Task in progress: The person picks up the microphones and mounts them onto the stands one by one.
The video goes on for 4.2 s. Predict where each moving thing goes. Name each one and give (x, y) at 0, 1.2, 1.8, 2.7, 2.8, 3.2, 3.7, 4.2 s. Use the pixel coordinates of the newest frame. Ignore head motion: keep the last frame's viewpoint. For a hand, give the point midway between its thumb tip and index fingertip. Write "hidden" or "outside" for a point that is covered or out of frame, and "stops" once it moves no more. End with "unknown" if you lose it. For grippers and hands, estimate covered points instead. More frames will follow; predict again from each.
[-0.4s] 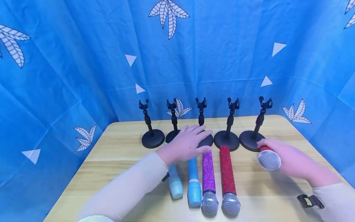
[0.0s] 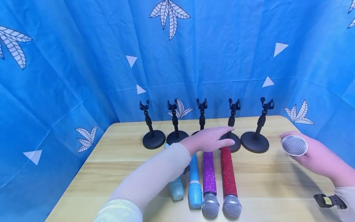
red glitter microphone: (293, 144) (300, 140) (293, 131) (285, 110) (283, 109) (280, 106) (275, 107) (273, 111)
black microphone stand: (260, 126) (261, 125) (263, 136) (257, 149) stops
left hand: (233, 135) (264, 117) (268, 132) (260, 147) (260, 147) (260, 147) (262, 144) (262, 144)
right hand: (282, 145) (286, 145) (282, 135) (270, 113) (269, 111) (266, 109) (260, 111) (261, 115)

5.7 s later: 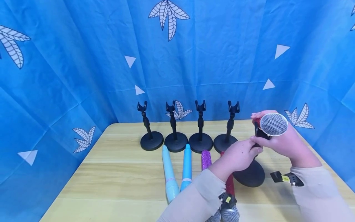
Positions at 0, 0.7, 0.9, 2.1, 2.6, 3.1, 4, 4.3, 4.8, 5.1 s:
red glitter microphone: (267, 123) (262, 130) stops
black microphone stand: (256, 154) (253, 159) (254, 159) (254, 160) (253, 160) stops
right hand: (252, 130) (251, 134) (252, 134) (261, 127) (258, 158) (249, 168) (248, 170) stops

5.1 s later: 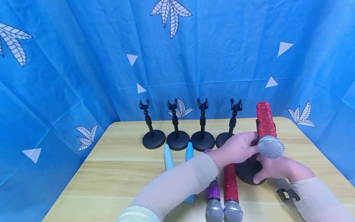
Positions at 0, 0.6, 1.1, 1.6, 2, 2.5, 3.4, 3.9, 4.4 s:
red glitter microphone: (267, 127) (267, 126) (267, 126) (269, 119) (273, 112) stops
black microphone stand: (254, 157) (254, 157) (254, 156) (256, 152) (257, 148) stops
left hand: (260, 147) (260, 144) (260, 142) (263, 135) (265, 128) stops
right hand: (251, 170) (250, 169) (248, 168) (248, 168) (248, 167) (255, 147) (258, 148) (255, 149) (255, 149)

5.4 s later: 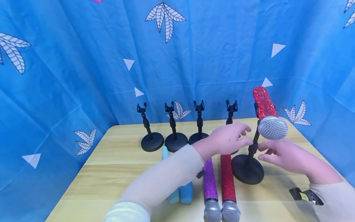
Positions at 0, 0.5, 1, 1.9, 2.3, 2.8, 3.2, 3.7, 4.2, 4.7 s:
red glitter microphone: (268, 110) (268, 111) (278, 106) (273, 90) stops
red glitter microphone: (228, 185) (228, 185) (228, 185) (228, 185) (228, 185) (228, 185) (228, 185) (228, 186) (240, 166) (258, 137)
black microphone stand: (253, 148) (253, 147) (261, 141) (257, 123) (255, 122) (253, 120) stops
left hand: (251, 138) (243, 182) (250, 180) (249, 159) (249, 155) (238, 152) (214, 148) (200, 142) (216, 129) (228, 116)
right hand: (255, 154) (254, 177) (259, 175) (257, 154) (256, 152) (250, 152) (230, 164) (225, 177) (236, 162) (250, 142)

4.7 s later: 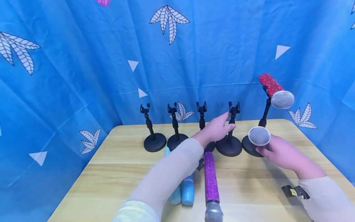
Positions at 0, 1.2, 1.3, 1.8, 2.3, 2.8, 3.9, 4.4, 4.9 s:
red glitter microphone: (260, 139) (261, 131) (258, 127) (252, 106) (247, 106) (238, 110) (234, 126) stops
black microphone stand: (231, 129) (231, 141) (231, 143) (230, 148) (230, 148) (230, 148) (229, 153) stops
pale blue toy microphone: (175, 197) (175, 197) (175, 197) (175, 197) (162, 170) (158, 175) stops
left hand: (231, 117) (233, 136) (234, 138) (232, 141) (232, 142) (231, 142) (231, 138) stops
right hand: (253, 144) (248, 137) (247, 133) (240, 112) (234, 109) (225, 121) (225, 127) (224, 130) (224, 131)

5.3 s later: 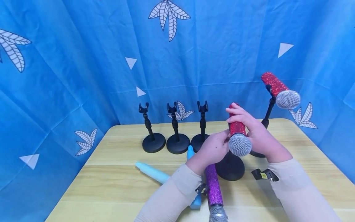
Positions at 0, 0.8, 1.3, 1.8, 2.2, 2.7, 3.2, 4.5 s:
right hand: (228, 131) (229, 128) (241, 130) (231, 163) (231, 168) stops

